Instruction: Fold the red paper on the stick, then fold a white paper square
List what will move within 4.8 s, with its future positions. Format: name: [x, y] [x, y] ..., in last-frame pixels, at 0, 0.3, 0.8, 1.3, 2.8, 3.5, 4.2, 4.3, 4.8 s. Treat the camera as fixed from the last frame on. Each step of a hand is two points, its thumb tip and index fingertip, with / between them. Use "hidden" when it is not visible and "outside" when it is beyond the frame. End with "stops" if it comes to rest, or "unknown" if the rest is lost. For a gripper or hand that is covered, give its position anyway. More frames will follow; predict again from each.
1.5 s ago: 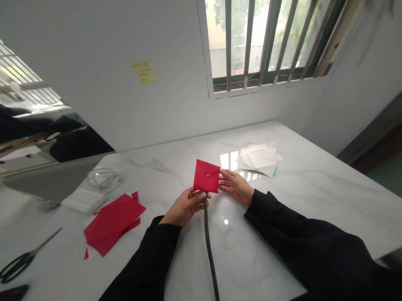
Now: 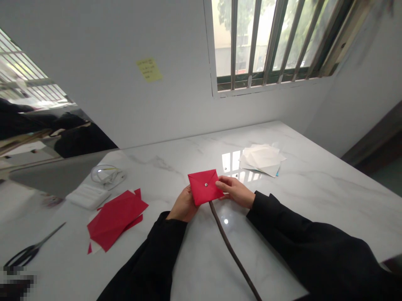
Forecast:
red folded paper: [205, 186] [212, 192] [213, 194] [188, 177] [207, 168] [208, 168] [211, 170] stops
brown wooden stick: [231, 249] [221, 251] [213, 252] [232, 219] [223, 234] [220, 235] [216, 240] stops
small metal pin: [206, 185] [213, 190] [200, 182] [189, 175] [209, 167] [209, 167] [212, 170] stops
left hand: [206, 184]/[210, 181] [214, 191]/[216, 185] [214, 192]/[217, 188] [189, 177]/[186, 177] [213, 191]/[210, 187] [212, 192]/[209, 187] [213, 195]/[212, 190] stops
right hand: [214, 183]/[211, 185] [213, 189]/[211, 185] [213, 192]/[211, 188] [208, 204]/[205, 206] [228, 165]/[223, 168] [228, 165]/[228, 184] [231, 163]/[227, 163] [231, 163]/[229, 176] [232, 163]/[238, 182]

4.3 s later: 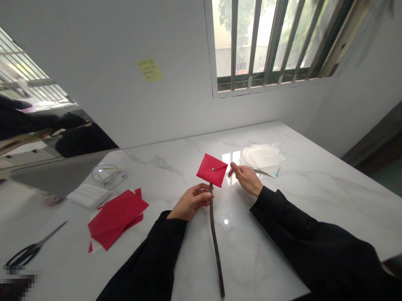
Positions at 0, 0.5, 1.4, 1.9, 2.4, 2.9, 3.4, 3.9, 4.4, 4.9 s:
red folded paper: [212, 170] [212, 170] [214, 171] [214, 171] [214, 171] [219, 174] [220, 175] [223, 176] [191, 162] [191, 176]
brown wooden stick: [215, 241] [214, 240] [211, 243] [210, 242] [210, 243] [204, 246] [202, 247] [195, 247] [223, 210] [227, 223]
small metal pin: [213, 169] [213, 169] [215, 170] [214, 170] [215, 171] [220, 174] [221, 175] [224, 177] [192, 161] [191, 175]
left hand: [213, 195]/[212, 190] [213, 195]/[212, 190] [214, 196]/[212, 190] [214, 195]/[211, 190] [214, 197]/[212, 191] [215, 200]/[212, 193] [215, 200]/[211, 194] [215, 201]/[213, 196] [204, 183]/[200, 179] [192, 177]/[189, 178]
right hand: [231, 163]/[229, 176] [232, 163]/[238, 182] [232, 162]/[228, 165] [231, 163]/[229, 168] [231, 164]/[229, 159] [235, 161]/[235, 170] [236, 159]/[238, 173] [235, 162]/[242, 177] [211, 206]/[214, 213] [216, 222]/[220, 226]

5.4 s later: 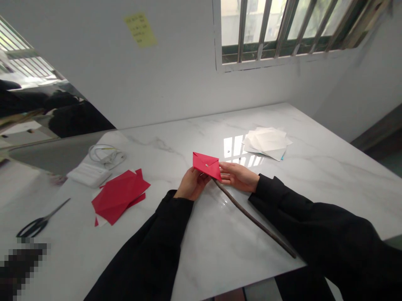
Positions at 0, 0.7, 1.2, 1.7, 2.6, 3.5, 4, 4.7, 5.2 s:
red folded paper: [206, 165] [213, 170] [217, 162] [217, 165] [213, 166] [215, 170] [216, 171] [208, 165] [203, 161]
brown wooden stick: [250, 217] [235, 242] [239, 221] stops
small metal pin: [206, 165] [213, 170] [218, 162] [218, 167] [216, 166] [215, 170] [215, 171] hidden hidden
left hand: [206, 163]/[210, 164] [213, 168]/[214, 169] [211, 168]/[207, 165] [213, 168]/[212, 160] [212, 168]/[206, 163] [216, 171]/[211, 164] [217, 173]/[213, 164] [209, 169]/[203, 161] [198, 160]/[194, 158]
right hand: [218, 164]/[214, 167] [217, 172]/[215, 169] [221, 164]/[220, 159] [221, 168]/[217, 159] [219, 166]/[219, 166] [217, 172]/[214, 171] [217, 172]/[215, 173] [220, 167]/[219, 171] [244, 185]/[245, 182]

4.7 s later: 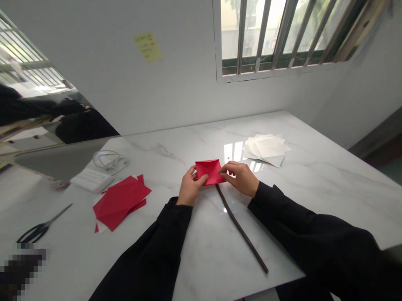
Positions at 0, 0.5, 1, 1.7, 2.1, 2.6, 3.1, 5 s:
red folded paper: [209, 171] [204, 168] [203, 169] [212, 173] [206, 170] [206, 169] [214, 168] [164, 168]
left hand: [210, 175]/[204, 167] [199, 166]/[195, 164] [203, 171]/[195, 159] [214, 180]/[198, 154] [199, 169]/[198, 156] [197, 165]/[189, 164] [204, 169]/[199, 165] [138, 169]/[142, 165]
right hand: [220, 173]/[220, 177] [245, 191]/[246, 188] [237, 169]/[235, 169] [221, 166]/[222, 166] [215, 176]/[220, 152] [226, 170]/[224, 170] [227, 171]/[221, 155] [223, 168]/[220, 164]

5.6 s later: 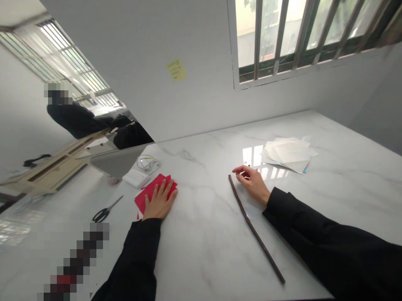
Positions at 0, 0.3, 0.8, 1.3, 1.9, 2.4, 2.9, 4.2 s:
white paper square: [289, 151] [289, 151] [289, 151] [284, 144] [279, 146] [251, 151] [227, 165] [214, 160]
left hand: [174, 190]/[171, 181] [185, 171]/[181, 165] [219, 169]/[213, 179] [219, 169]/[213, 179] [220, 170]/[214, 180] [223, 169]/[220, 165] [220, 167]/[218, 162] [211, 165]/[208, 161]
right hand: [237, 175]/[233, 173] [235, 176]/[230, 174] [261, 155]/[263, 142] [273, 153]/[274, 146] [277, 154]/[274, 147] [263, 143]/[264, 138] [251, 155]/[250, 154] [257, 160]/[256, 158]

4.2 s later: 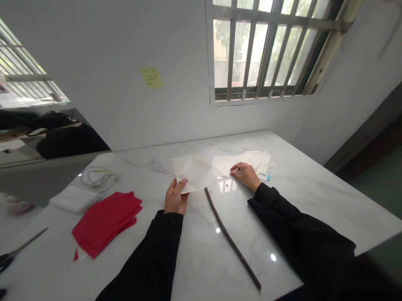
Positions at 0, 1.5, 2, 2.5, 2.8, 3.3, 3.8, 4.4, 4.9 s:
brown wooden stick: [229, 238] [229, 238] [229, 238] [225, 236] [214, 230] [203, 231] stops
white paper square: [192, 173] [184, 173] [182, 172] [179, 172] [179, 173] [196, 178] [198, 174] [199, 180] [198, 189]
left hand: [188, 179]/[185, 175] [180, 180]/[176, 175] [178, 180]/[175, 175] [177, 181]/[174, 177] [176, 181]/[174, 177] [189, 182]/[188, 180] [180, 177]/[183, 172] [191, 178]/[187, 171] [197, 182]/[188, 173]
right hand: [232, 173]/[231, 171] [220, 179]/[216, 181] [208, 192]/[207, 192] [212, 205]/[222, 203] [200, 202]/[209, 206] [209, 180]/[210, 186] [212, 180]/[215, 169] [210, 181]/[216, 176] [207, 182]/[205, 183]

